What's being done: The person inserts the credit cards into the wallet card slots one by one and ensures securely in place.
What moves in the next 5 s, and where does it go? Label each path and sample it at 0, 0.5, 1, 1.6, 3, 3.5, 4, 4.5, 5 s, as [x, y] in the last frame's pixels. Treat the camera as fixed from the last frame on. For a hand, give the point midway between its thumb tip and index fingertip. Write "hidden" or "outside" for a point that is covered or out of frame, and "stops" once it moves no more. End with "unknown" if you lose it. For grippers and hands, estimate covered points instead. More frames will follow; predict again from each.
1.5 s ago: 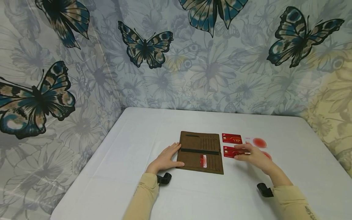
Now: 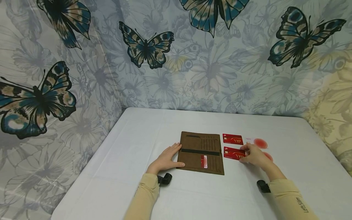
red VIP card: [235, 153] [235, 154] [235, 155] [236, 155] [221, 157] [219, 158] [218, 162] stops
right hand: [245, 155] [245, 155] [246, 155] [247, 155] [232, 154] [230, 156] [229, 159] stops

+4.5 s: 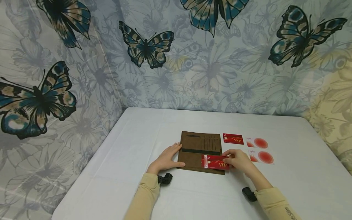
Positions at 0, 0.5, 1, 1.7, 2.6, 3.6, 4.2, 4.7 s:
right hand: [228, 159] [226, 159] [224, 159] [220, 159] [219, 160] [224, 168] [223, 170] [223, 170]

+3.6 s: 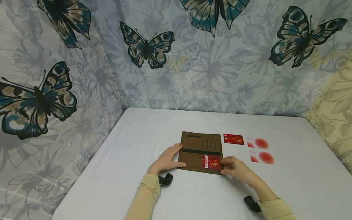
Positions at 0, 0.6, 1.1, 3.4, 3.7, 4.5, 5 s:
right hand: [225, 168] [224, 170] [223, 171] [217, 169] [217, 169] [215, 170] [217, 165]

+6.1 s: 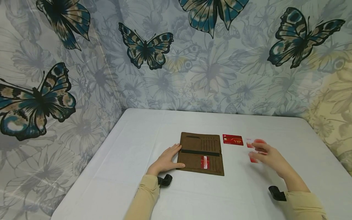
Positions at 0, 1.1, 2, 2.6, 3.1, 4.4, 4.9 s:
white card with red circle: [260, 158] [261, 158] [260, 159] [260, 160] [260, 160] [223, 157] [220, 157]
right hand: [256, 149] [271, 157] unknown

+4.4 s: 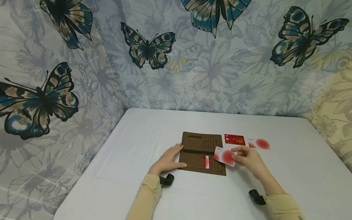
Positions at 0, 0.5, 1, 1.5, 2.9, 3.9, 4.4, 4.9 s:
white card with red circle: [225, 156] [223, 156] [222, 161] [223, 164] [219, 163] [217, 163] stops
right hand: [237, 154] [235, 154] [234, 159] [234, 161] [228, 160] [224, 160] [223, 160] [224, 164]

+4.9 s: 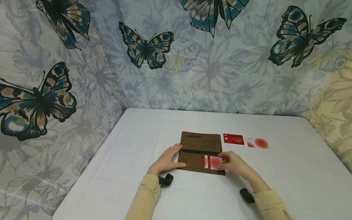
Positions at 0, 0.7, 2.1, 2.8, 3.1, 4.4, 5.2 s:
right hand: [223, 164] [226, 168] [225, 169] [224, 168] [223, 168] [218, 169] [217, 169]

